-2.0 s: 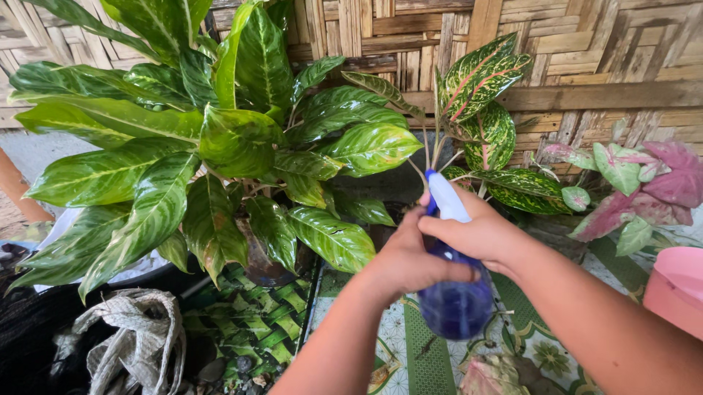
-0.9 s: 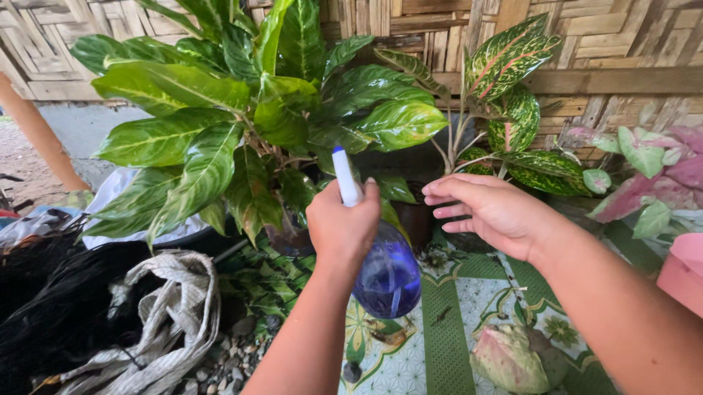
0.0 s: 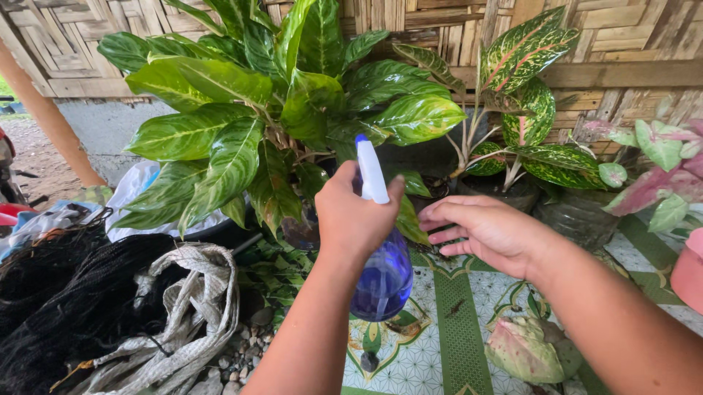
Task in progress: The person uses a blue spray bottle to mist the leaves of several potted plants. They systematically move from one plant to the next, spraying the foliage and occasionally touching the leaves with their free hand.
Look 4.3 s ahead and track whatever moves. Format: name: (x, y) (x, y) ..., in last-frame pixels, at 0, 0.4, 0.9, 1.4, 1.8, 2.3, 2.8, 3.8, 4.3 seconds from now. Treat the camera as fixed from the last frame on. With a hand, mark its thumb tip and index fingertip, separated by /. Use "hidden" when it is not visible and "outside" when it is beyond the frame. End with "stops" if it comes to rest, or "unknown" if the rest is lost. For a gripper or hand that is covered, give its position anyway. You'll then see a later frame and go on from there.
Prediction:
blue spray bottle: (379, 252) (385, 239) (388, 233) (383, 242) (371, 262) (356, 282) (348, 278) (333, 278) (331, 272)
left hand: (398, 179)/(371, 179) (395, 155)/(371, 166) (403, 150)/(378, 158) (391, 154)/(374, 167) (364, 177)/(354, 193) (353, 204)/(334, 215) (344, 204)/(328, 212) (325, 207)/(317, 219) (323, 203)/(317, 216)
right hand: (435, 211)/(423, 216) (437, 209)/(424, 214) (445, 206)/(432, 211) (444, 207)/(432, 213) (442, 210)/(429, 217) (436, 219)/(427, 227) (426, 224)/(417, 233) (403, 223)/(394, 233) (404, 222)/(396, 232)

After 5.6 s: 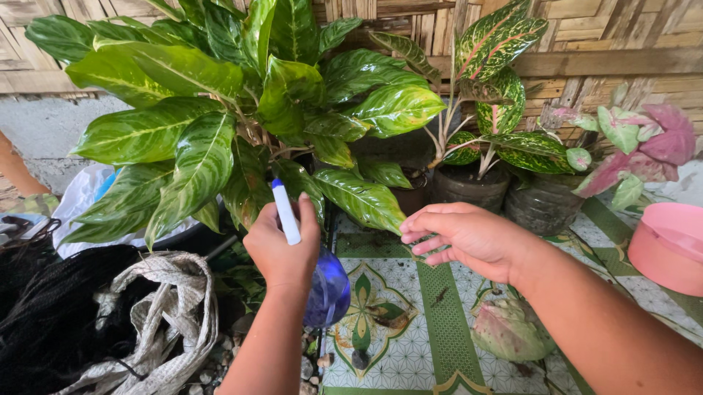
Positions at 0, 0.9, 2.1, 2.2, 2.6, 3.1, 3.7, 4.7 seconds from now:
blue spray bottle: (319, 272) (318, 270) (337, 272) (342, 273) (359, 265) (376, 244) (403, 240) (479, 241)
left hand: (307, 195)/(300, 212) (308, 197)/(298, 210) (343, 190)/(333, 214) (357, 190)/(344, 211) (366, 180)/(354, 209) (397, 153)/(385, 174) (424, 141)/(403, 169) (498, 158)/(472, 170)
right hand: (413, 222)/(404, 232) (410, 223)/(401, 234) (433, 202)/(423, 214) (441, 194)/(427, 210) (474, 160)/(434, 201) (501, 135)/(447, 183) (562, 103)/(488, 154) (595, 127)/(561, 149)

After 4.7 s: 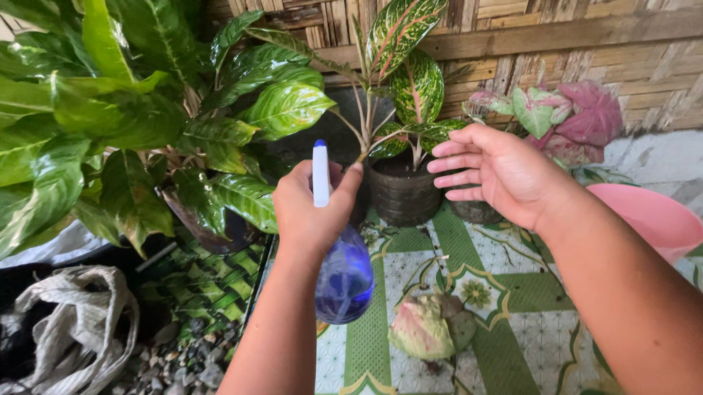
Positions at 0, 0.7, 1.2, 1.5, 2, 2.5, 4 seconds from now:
blue spray bottle: (339, 252) (381, 257) (390, 242) (388, 245) (420, 223) (457, 230) (479, 240)
left hand: (355, 167)/(339, 179) (400, 180)/(376, 187) (413, 165)/(392, 170) (398, 161)/(383, 181) (476, 164)/(423, 153) (471, 197)/(412, 163) (410, 176)/(419, 188)
right hand: (461, 130)/(439, 153) (476, 129)/(447, 149) (492, 121)/(458, 145) (491, 124)/(462, 145) (418, 228)/(412, 138) (443, 188)/(443, 174) (464, 193)/(459, 180)

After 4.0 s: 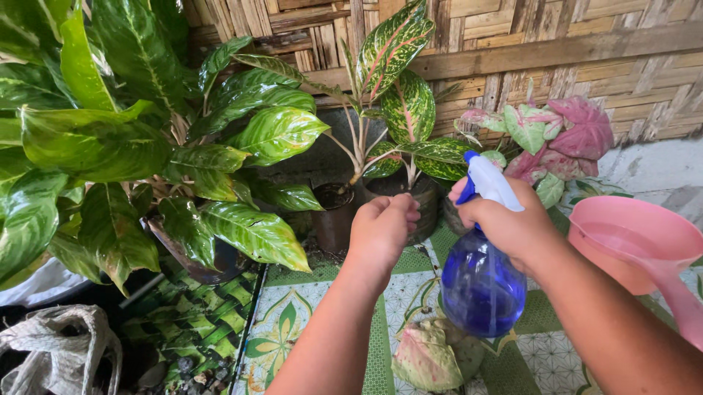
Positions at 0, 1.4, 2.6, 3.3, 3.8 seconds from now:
blue spray bottle: (483, 261) (482, 234) (464, 216) (470, 218) (474, 232)
left hand: (406, 196)/(415, 208) (390, 18)/(389, 35) (395, 80)/(389, 85) (401, 153)/(390, 149) (431, 306)/(436, 306)
right hand: (464, 212)/(457, 198) (459, 187)/(453, 175) (444, 175)/(435, 160) (450, 173)/(444, 154) (443, 179)/(433, 168)

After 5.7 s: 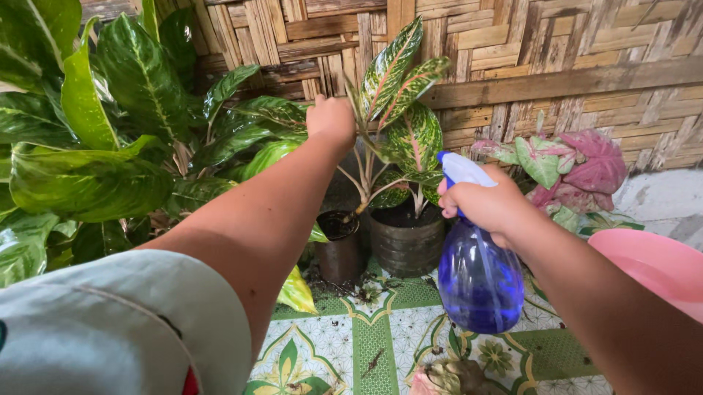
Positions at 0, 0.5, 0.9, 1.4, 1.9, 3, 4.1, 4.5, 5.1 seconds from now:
blue spray bottle: (479, 256) (476, 277) (480, 290) (463, 295) (463, 295) (504, 313) (531, 345) (491, 336) (517, 321)
left hand: (343, 129)/(342, 118) (336, 130)/(333, 116) (340, 119)/(330, 109) (403, 297)/(399, 290) (392, 199)/(401, 201) (402, 229)/(409, 235) (435, 246)/(442, 252) (409, 244)/(417, 251) (430, 233)/(439, 240)
right hand: (448, 200)/(443, 192) (438, 229)/(430, 218) (442, 237)/(432, 226) (424, 251)/(409, 236) (423, 252)/(407, 240) (459, 252)/(458, 240) (494, 270)/(486, 255) (465, 269)/(454, 245) (498, 254)/(488, 234)

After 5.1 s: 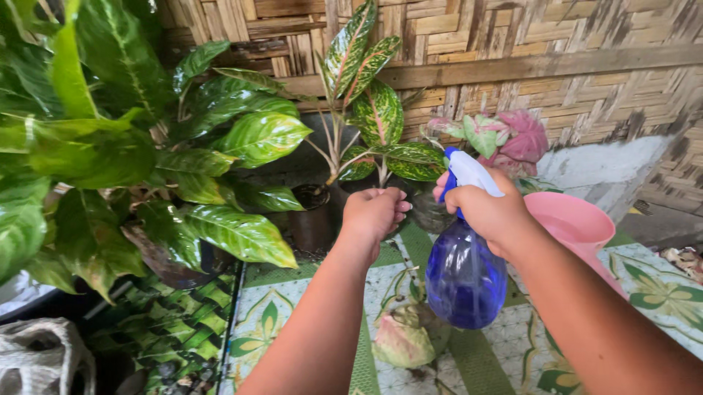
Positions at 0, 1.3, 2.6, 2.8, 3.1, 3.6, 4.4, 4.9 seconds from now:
blue spray bottle: (467, 252) (519, 246) (514, 252) (515, 253) (507, 249) (502, 237) (450, 259) (456, 263)
left hand: (397, 192)/(404, 198) (440, 188)/(446, 195) (439, 201)/(446, 208) (444, 204)/(450, 211) (449, 207)/(453, 214) (525, 257)/(469, 182) (479, 202)/(450, 194) (464, 191)/(457, 212)
right hand: (451, 201)/(443, 187) (500, 189)/(496, 183) (484, 188)/(497, 193) (493, 175)/(498, 193) (485, 175)/(490, 186) (468, 178)/(483, 177) (446, 231)/(429, 251) (497, 184)/(477, 195)

